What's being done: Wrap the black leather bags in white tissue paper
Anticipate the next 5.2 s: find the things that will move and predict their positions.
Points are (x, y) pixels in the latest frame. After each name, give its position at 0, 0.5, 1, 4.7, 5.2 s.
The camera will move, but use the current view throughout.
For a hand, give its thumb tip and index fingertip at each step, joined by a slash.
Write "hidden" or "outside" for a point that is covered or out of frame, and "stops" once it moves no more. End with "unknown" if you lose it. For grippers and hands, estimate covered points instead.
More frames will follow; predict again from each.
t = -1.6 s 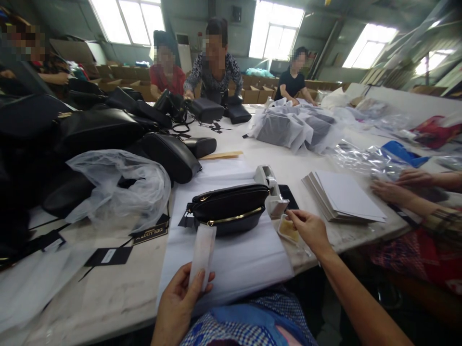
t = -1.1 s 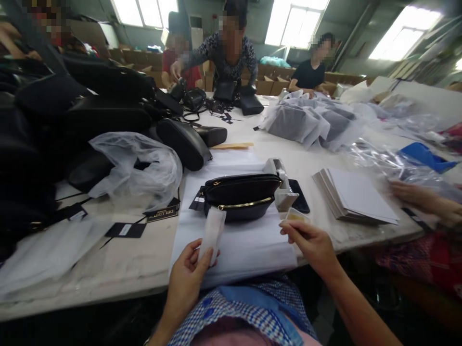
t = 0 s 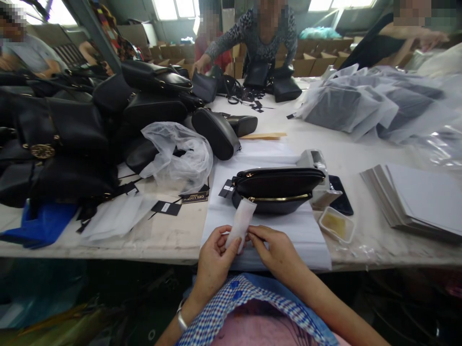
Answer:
black leather bag with gold zipper: (278, 190) (278, 190) (278, 190) hidden (266, 174)
left hand: (241, 238)/(234, 231) (248, 239)/(238, 227) (246, 237)/(229, 216) (228, 106)/(227, 106) (251, 143)/(251, 141)
right hand: (253, 237)/(241, 236) (249, 233)/(240, 228) (240, 231)/(240, 214) unknown

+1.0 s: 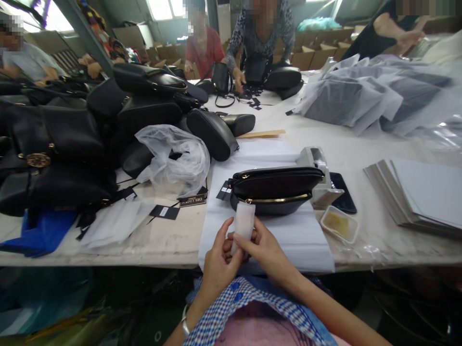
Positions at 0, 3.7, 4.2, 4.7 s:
black leather bag with gold zipper: (276, 190) hidden (264, 176) (262, 176)
left hand: (244, 242)/(228, 220) (223, 107)/(222, 106) (250, 143)/(249, 141) (249, 139)/(248, 135)

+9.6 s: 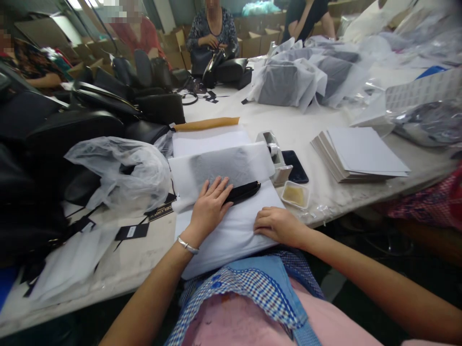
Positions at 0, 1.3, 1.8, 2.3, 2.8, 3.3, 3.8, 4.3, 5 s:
left hand: (231, 202)/(234, 186) (232, 199)/(232, 183) (231, 199)/(231, 184) (231, 197)/(231, 183) (223, 189)/(226, 181) (212, 187)/(219, 186) (214, 180)/(213, 175) (213, 174)/(212, 168) (210, 174)/(207, 171)
right hand: (255, 231)/(255, 233) (289, 196)/(289, 190) (251, 245)/(244, 230) (248, 223)/(245, 225) (236, 178)/(234, 178) (251, 178)/(240, 179) (246, 171)/(240, 167) (238, 169)/(237, 167) (236, 162)/(235, 162)

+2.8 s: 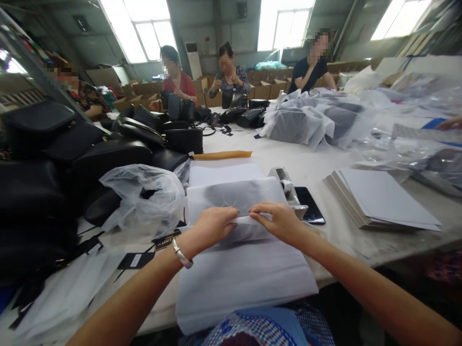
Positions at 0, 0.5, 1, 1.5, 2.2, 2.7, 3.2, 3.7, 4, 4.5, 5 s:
left hand: (237, 226)/(241, 217) (226, 221)/(233, 221) (228, 214)/(227, 209) (228, 207)/(227, 201) (225, 208)/(222, 204) (222, 224)/(219, 225) (219, 216)/(215, 216) (216, 210)/(213, 212) (217, 212)/(217, 211) (214, 205)/(212, 201) (237, 218)/(244, 209)
right hand: (252, 216)/(249, 215) (265, 216)/(254, 216) (260, 207)/(254, 202) (252, 204)/(251, 202) (251, 198)/(249, 197) (253, 200)/(252, 200) (254, 196)/(254, 196) (253, 197)/(252, 196) (257, 200)/(254, 199) (251, 196)/(255, 197) (260, 190)/(260, 188)

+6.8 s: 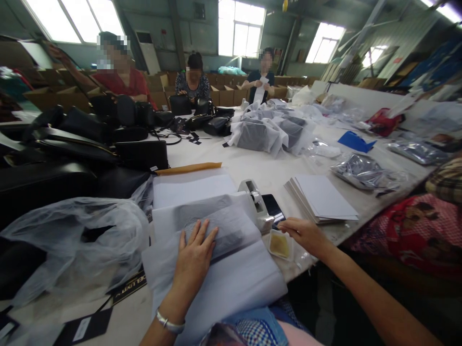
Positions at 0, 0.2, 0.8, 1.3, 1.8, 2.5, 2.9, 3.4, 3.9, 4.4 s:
piece of clear tape: (274, 226) (248, 226) (210, 210) (218, 210) (218, 210) (218, 210) (218, 210) hidden hidden hidden
piece of clear tape: hidden hidden hidden hidden hidden (272, 228) (258, 227) (179, 227) (179, 227) (189, 219)
left hand: (211, 242)/(217, 230) (210, 242)/(218, 229) (210, 241)/(217, 228) (210, 242)/(218, 229) (210, 243)/(217, 230) (210, 243)/(217, 230) (191, 237)/(205, 220) (175, 236)/(177, 212) (176, 237)/(173, 213) (178, 223)/(178, 206)
right hand: (282, 228)/(278, 232) (254, 228)/(253, 233) (218, 215)/(221, 213) (244, 188)/(245, 188) (263, 211)/(261, 214) (274, 228)/(275, 235) (266, 228)/(261, 231) (182, 231)/(190, 227) (183, 232)/(184, 222) (208, 230)/(204, 220)

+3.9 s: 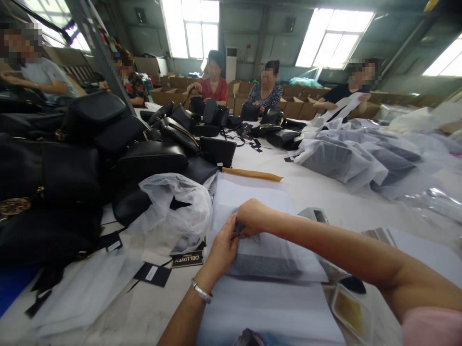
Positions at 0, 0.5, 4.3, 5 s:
black leather bag with gold zipper: hidden hidden (269, 246) (261, 262)
piece of clear tape: (239, 229) (255, 228) hidden hidden
left hand: (236, 237)/(238, 213) (244, 226)/(247, 210) (230, 254)/(239, 257) (213, 291)/(221, 267)
right hand: (242, 236)/(244, 226) (274, 248)/(269, 235) (301, 253)/(304, 221) (286, 255)/(278, 229)

